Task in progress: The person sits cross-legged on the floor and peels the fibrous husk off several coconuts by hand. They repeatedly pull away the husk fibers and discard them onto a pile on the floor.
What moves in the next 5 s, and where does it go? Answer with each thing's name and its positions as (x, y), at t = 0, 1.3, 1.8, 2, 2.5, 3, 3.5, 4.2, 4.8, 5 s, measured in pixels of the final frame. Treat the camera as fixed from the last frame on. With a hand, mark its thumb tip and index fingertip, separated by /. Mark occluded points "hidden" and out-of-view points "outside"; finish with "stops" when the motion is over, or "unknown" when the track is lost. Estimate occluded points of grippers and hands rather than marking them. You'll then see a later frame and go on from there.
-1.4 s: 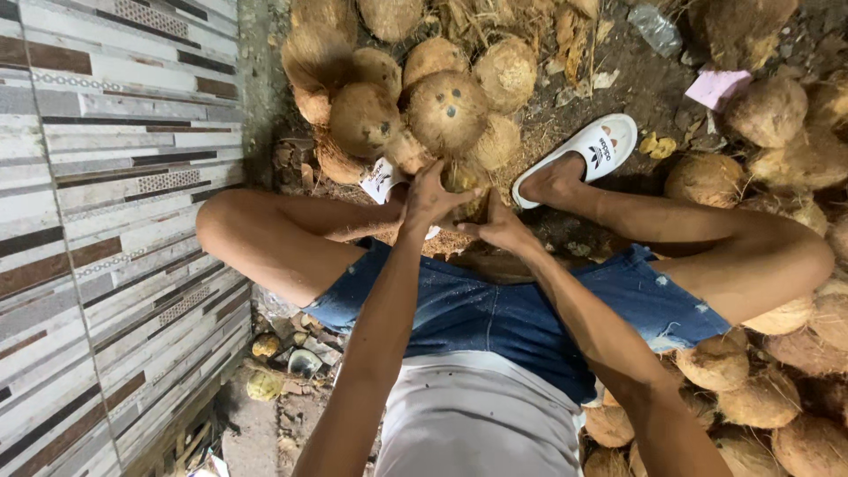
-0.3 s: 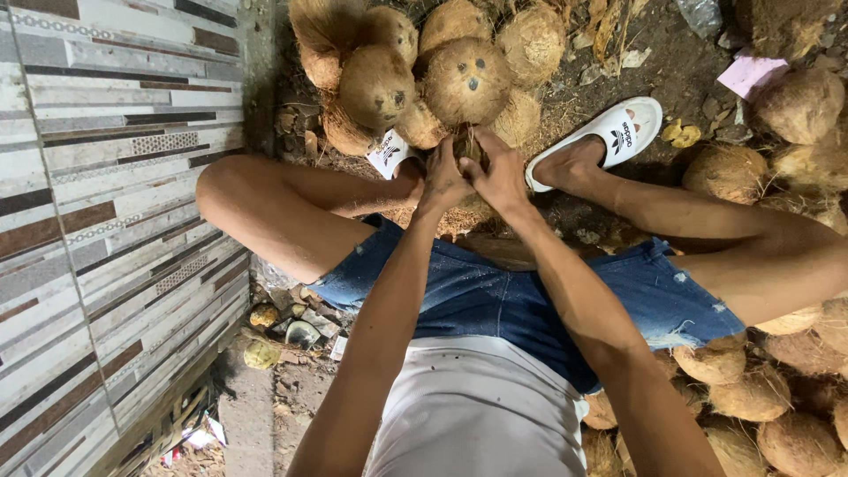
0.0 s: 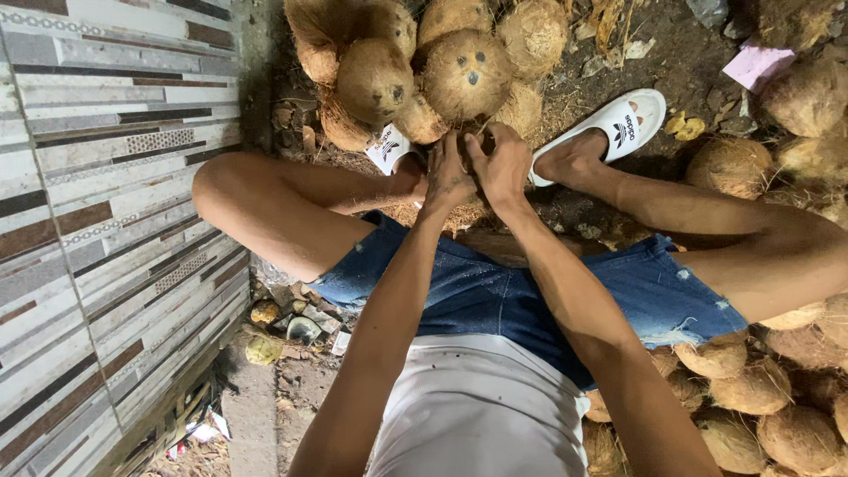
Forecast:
strip of fibrous coconut husk: hidden hidden hidden hidden hidden hidden hidden (487, 153) (499, 160) (487, 174)
left hand: (483, 169)/(460, 137) (491, 179)/(458, 132) (488, 183)/(461, 135) (487, 182)/(462, 135) (481, 186)/(460, 134) (484, 177)/(456, 131) (493, 177)/(463, 133) (486, 174)/(463, 134) (490, 152)/(455, 130) (491, 147)/(453, 134)
right hand: (465, 142)/(481, 134) (472, 165)/(481, 142) (469, 170)/(481, 150) (470, 168)/(481, 147) (466, 169)/(482, 160) (465, 160)/(483, 149) (473, 160)/(492, 161) (478, 182)/(495, 186) (486, 174)/(498, 176) (474, 194)/(486, 195)

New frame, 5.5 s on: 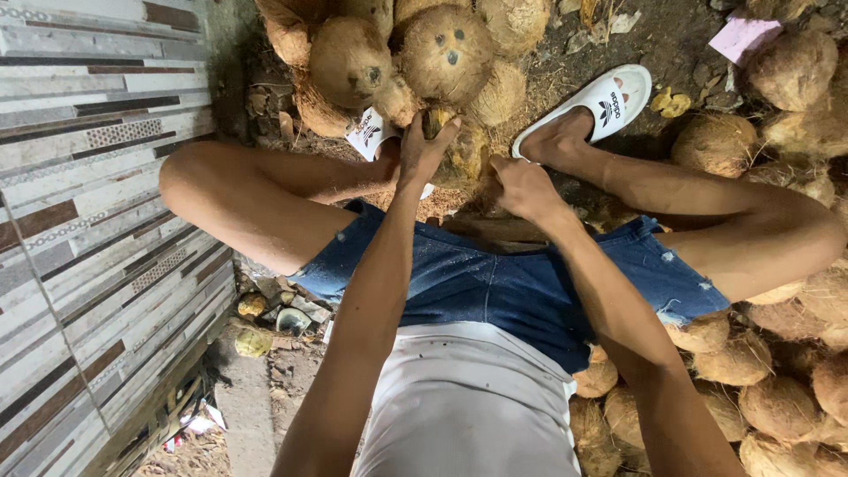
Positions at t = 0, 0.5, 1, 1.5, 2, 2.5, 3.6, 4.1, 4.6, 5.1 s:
strip of fibrous coconut husk: (488, 175) (475, 170) (482, 176) (486, 179) (480, 179) (487, 186) (485, 177) (482, 183) (498, 198) (586, 184)
left hand: (462, 124)/(423, 116) (458, 121)/(425, 115) (472, 120)/(429, 110) (468, 117)/(427, 108) (463, 116)/(431, 109) (461, 119)/(428, 111) (481, 122)/(419, 113) stops
right hand: (499, 196)/(492, 175) (477, 189)/(486, 192) (492, 211)/(502, 212) (475, 198)/(494, 194) (478, 213)/(491, 207) (491, 205)/(510, 213) (475, 198)/(490, 199) (483, 216)/(492, 219) (510, 230)/(515, 223) (563, 163)/(563, 186)

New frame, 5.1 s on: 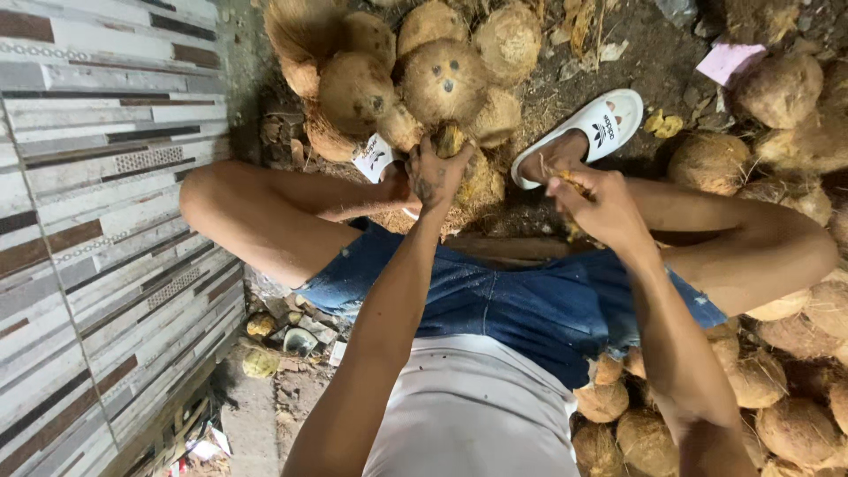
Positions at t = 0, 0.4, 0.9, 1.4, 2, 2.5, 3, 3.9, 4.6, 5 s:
partly husked brown coconut: (462, 168) (459, 165) (451, 168) (443, 187) (446, 178) (455, 167) (457, 160) (443, 162) stops
strip of fibrous coconut husk: (572, 201) (523, 158) (519, 4) outside outside outside hidden hidden hidden hidden
left hand: (477, 144)/(423, 132) (468, 138)/(428, 135) (461, 144)/(426, 138) (455, 172)/(425, 159) (459, 169)/(425, 152) (465, 149)/(432, 137) (480, 167)/(434, 134) (467, 187)/(428, 139) (450, 147)/(449, 126) (441, 130)/(451, 118)
right hand: (551, 182)/(551, 203) (513, 140)/(520, 174) outside/(521, 0) outside outside outside (468, 154)/(474, 134) (441, 160)/(456, 131) (446, 160)/(455, 135) (447, 139)/(452, 131)

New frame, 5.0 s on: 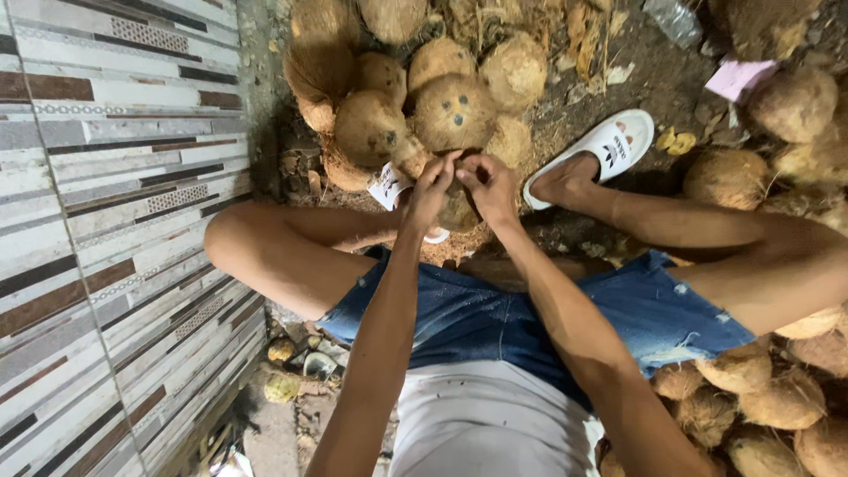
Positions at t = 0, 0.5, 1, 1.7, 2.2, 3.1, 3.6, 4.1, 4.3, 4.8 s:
right hand: (457, 171)/(462, 163) (475, 162)/(474, 163) (465, 168)/(468, 165) (467, 175)/(471, 165) (463, 172)/(461, 170) (471, 188)/(481, 195) (464, 187)/(477, 194) (467, 194)/(478, 197) (464, 196)/(471, 192) (458, 196)/(472, 199)

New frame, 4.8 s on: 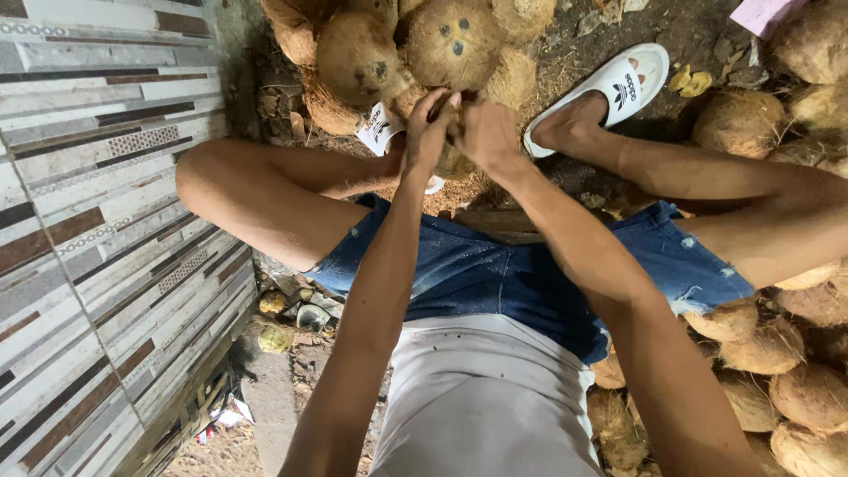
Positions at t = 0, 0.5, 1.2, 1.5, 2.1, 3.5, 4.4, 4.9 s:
strip of fibrous coconut husk: (460, 125) (461, 118) (468, 128) (476, 133) (481, 129) (475, 111) (468, 112) (498, 120)
left hand: (461, 97)/(452, 93) (443, 91)/(452, 94) (470, 100)/(459, 94) (476, 105)/(463, 98) (484, 105)/(467, 98) (474, 150)/(454, 92) (473, 144)/(452, 89) (480, 135)/(448, 88)
right hand: (456, 137)/(472, 141) (451, 130)/(469, 132) (466, 127)/(474, 129) (475, 138)/(485, 135) (468, 143)/(475, 156) (453, 127)/(475, 120) (448, 119)/(469, 133) (492, 123)/(493, 123)

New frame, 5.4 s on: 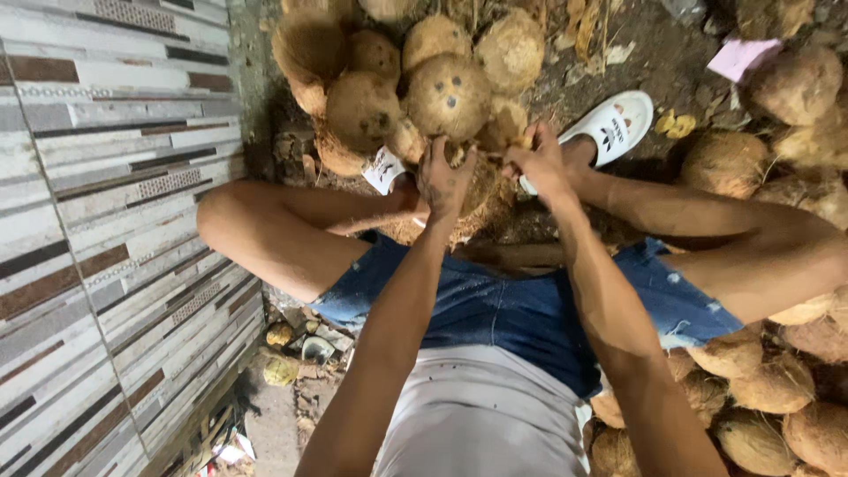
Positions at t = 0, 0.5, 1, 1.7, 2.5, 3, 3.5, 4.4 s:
partly husked brown coconut: (468, 183) (460, 178) (456, 172) (456, 177) (459, 171) (452, 175) (468, 181) (459, 176)
strip of fibrous coconut husk: (510, 152) (515, 107) outside outside outside hidden hidden hidden
left hand: (472, 150)/(448, 139) (463, 147)/(445, 135) (455, 153)/(441, 140) (454, 162)/(436, 153) (453, 144)/(441, 137) (413, 130)/(407, 131) (489, 191)/(444, 150) (473, 188)/(449, 149)
right hand: (511, 152)/(525, 138) (509, 106)/(523, 100) outside outside outside (444, 210)/(465, 141) (468, 216)/(489, 172) (475, 144)/(467, 139)

